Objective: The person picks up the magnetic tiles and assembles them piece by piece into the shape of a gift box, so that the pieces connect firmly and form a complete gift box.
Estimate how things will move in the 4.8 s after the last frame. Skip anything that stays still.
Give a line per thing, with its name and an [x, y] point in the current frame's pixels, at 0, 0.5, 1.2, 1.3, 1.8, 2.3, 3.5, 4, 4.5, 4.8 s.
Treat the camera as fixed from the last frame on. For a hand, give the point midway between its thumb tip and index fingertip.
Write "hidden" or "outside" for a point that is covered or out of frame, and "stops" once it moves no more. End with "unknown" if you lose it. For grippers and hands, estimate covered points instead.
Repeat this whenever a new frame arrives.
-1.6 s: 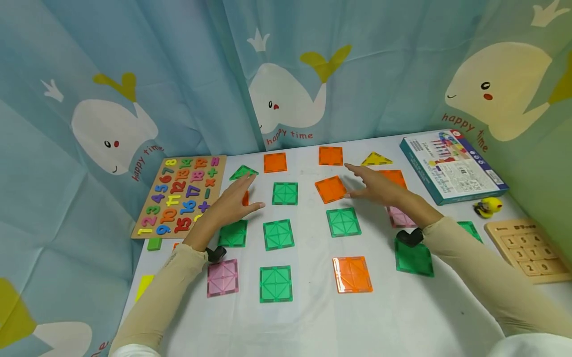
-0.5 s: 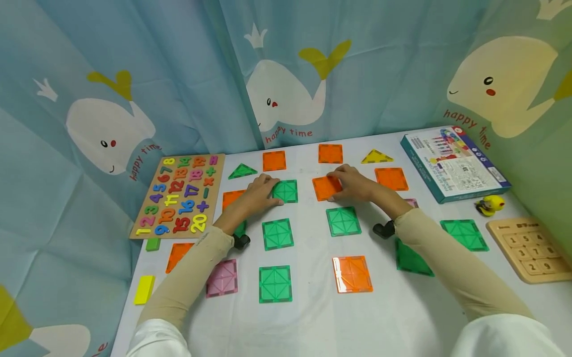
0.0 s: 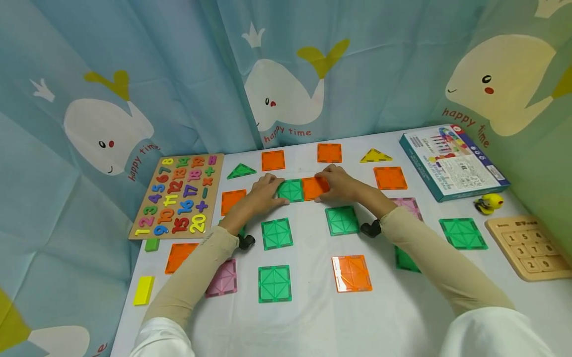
green square magnetic tile: [277, 233] [277, 233] [277, 233] [277, 233] [277, 233] [285, 226] [292, 213] stops
green square magnetic tile: [342, 220] [342, 220] [342, 220] [342, 220] [341, 220] [330, 222] [320, 211] stops
left hand: [298, 190] [293, 191] [272, 224] [276, 229] [281, 234] [290, 227] [290, 231] [279, 271] [283, 283] [285, 277]
right hand: [327, 187] [330, 187] [361, 215] [361, 218] [358, 221] [347, 225] [348, 224] [367, 254] [364, 273] [361, 269]

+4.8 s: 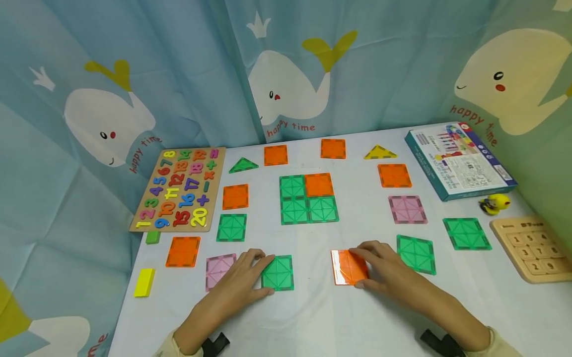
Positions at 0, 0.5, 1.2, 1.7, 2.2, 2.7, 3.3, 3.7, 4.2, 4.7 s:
green square magnetic tile: [277, 273] [292, 246] [296, 236] stops
orange square magnetic tile: [349, 267] [330, 243] [326, 235] stops
orange square magnetic tile: [275, 155] [275, 155] [275, 155] [275, 155] [275, 155] [276, 155] [291, 164] stops
orange square magnetic tile: [333, 149] [333, 149] [333, 149] [333, 149] [333, 149] [332, 149] [315, 162] stops
left hand: [286, 274] [300, 246] [302, 229] [265, 164] [274, 154] [283, 153] [298, 162] [293, 164] [243, 176] [249, 195]
right hand: [363, 268] [345, 247] [341, 232] [358, 163] [352, 148] [349, 147] [331, 160] [335, 162] [390, 166] [406, 176]

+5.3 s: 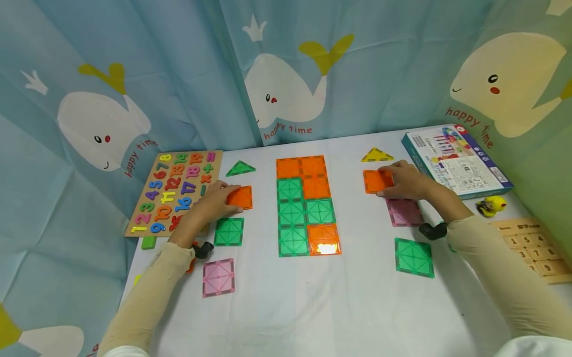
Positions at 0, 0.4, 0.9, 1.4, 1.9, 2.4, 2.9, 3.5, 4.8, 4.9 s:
orange square magnetic tile: [240, 198] [260, 191] stops
orange square magnetic tile: [379, 180] [351, 183] [343, 185] stops
green square magnetic tile: [229, 232] [229, 232] [229, 232] [229, 232] [229, 232] [229, 232] [252, 224] [265, 214] stops
green square magnetic tile: [414, 257] [414, 257] [414, 257] [414, 257] [414, 256] [403, 251] [365, 229] [348, 209] stops
left hand: [253, 197] [274, 190] [276, 190] [247, 207] [242, 230] [243, 230] [265, 223] [278, 215] [322, 209] [326, 208]
right hand: [389, 182] [362, 184] [354, 185] [396, 194] [422, 250] [414, 252] [376, 230] [354, 213] [366, 196] [364, 195]

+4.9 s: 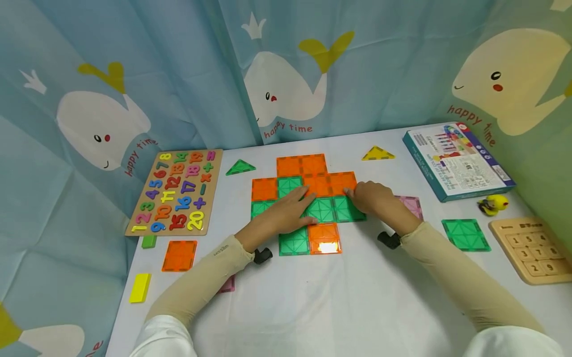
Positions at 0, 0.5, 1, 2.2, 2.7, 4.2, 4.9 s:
green square magnetic tile: [294, 241] [294, 241] [294, 241] [294, 241] [300, 243] [296, 220] [292, 221]
orange square magnetic tile: [324, 238] [324, 238] [324, 238] [324, 238] [325, 238] [325, 218] [324, 218]
orange square magnetic tile: [343, 183] [343, 182] [341, 177] [332, 174] stops
green square magnetic tile: [349, 208] [348, 208] [347, 204] [338, 204] stops
right hand: [365, 194] [365, 197] [364, 185] [345, 186] stops

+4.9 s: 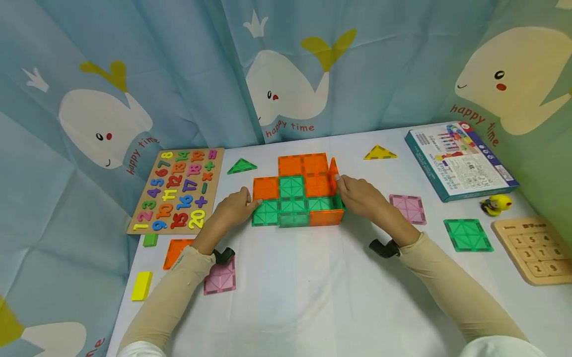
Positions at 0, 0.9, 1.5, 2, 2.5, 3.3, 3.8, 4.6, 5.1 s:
green square magnetic tile: [291, 187] [291, 187] [291, 187] [291, 187] [291, 187] [291, 187] [297, 186] [308, 196] [307, 196]
orange square magnetic tile: [317, 185] [317, 185] [317, 185] [317, 185] [317, 185] [317, 185] [320, 198] [310, 218] [308, 218]
green square magnetic tile: [293, 207] [293, 207] [293, 207] [293, 207] [293, 207] [293, 207] [286, 204] [280, 197] [280, 197]
green square magnetic tile: [321, 204] [321, 204] [321, 204] [321, 204] [321, 204] [321, 204] [309, 216] [280, 220] [279, 219]
green square magnetic tile: [294, 220] [294, 220] [294, 220] [294, 220] [294, 220] [292, 220] [275, 215] [264, 187] [263, 187]
orange square magnetic tile: [326, 217] [326, 217] [326, 217] [326, 217] [326, 217] [326, 217] [303, 229] [264, 215] [261, 216]
orange square magnetic tile: [290, 165] [290, 165] [290, 165] [290, 165] [290, 165] [290, 165] [309, 167] [335, 193] [336, 195]
orange square magnetic tile: [315, 163] [315, 163] [315, 163] [315, 163] [315, 163] [315, 164] [333, 177] [341, 221] [340, 223]
orange square magnetic tile: [265, 188] [266, 188] [273, 178] [278, 174] [277, 173] [276, 175] [285, 171] [307, 175] [307, 176]
orange square magnetic tile: [334, 174] [334, 174] [334, 173] [334, 173] [334, 176] [334, 176] [339, 192] [313, 231] [311, 232]
green square magnetic tile: [265, 212] [265, 212] [274, 206] [278, 201] [278, 201] [276, 200] [271, 191] [278, 178] [278, 177]
green square magnetic tile: [339, 200] [338, 200] [338, 200] [338, 200] [339, 199] [339, 199] [326, 220] [280, 234] [277, 233]
left hand: [266, 203] [267, 199] [280, 187] [287, 188] [286, 188] [291, 212] [274, 212] [276, 193] [276, 197]
right hand: [350, 188] [350, 187] [350, 187] [349, 187] [340, 158] [322, 154] [344, 166] [359, 210] [358, 213]

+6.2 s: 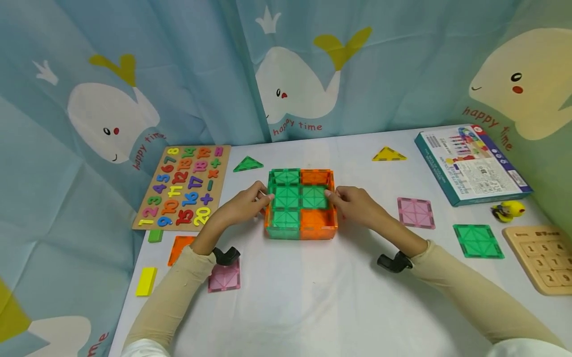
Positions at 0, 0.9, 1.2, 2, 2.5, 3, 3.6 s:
pink square magnetic tile: [224, 275] [224, 275] [225, 273] [229, 257] [228, 211] [276, 182] [286, 183]
pink square magnetic tile: [416, 212] [416, 212] [415, 212] [398, 211] [377, 190] [333, 177] [315, 183]
left hand: [282, 197] [251, 235] [246, 269] [245, 257] [243, 212] [290, 183] [301, 183]
right hand: [342, 201] [408, 197] [424, 215] [409, 212] [388, 192] [347, 178] [327, 184]

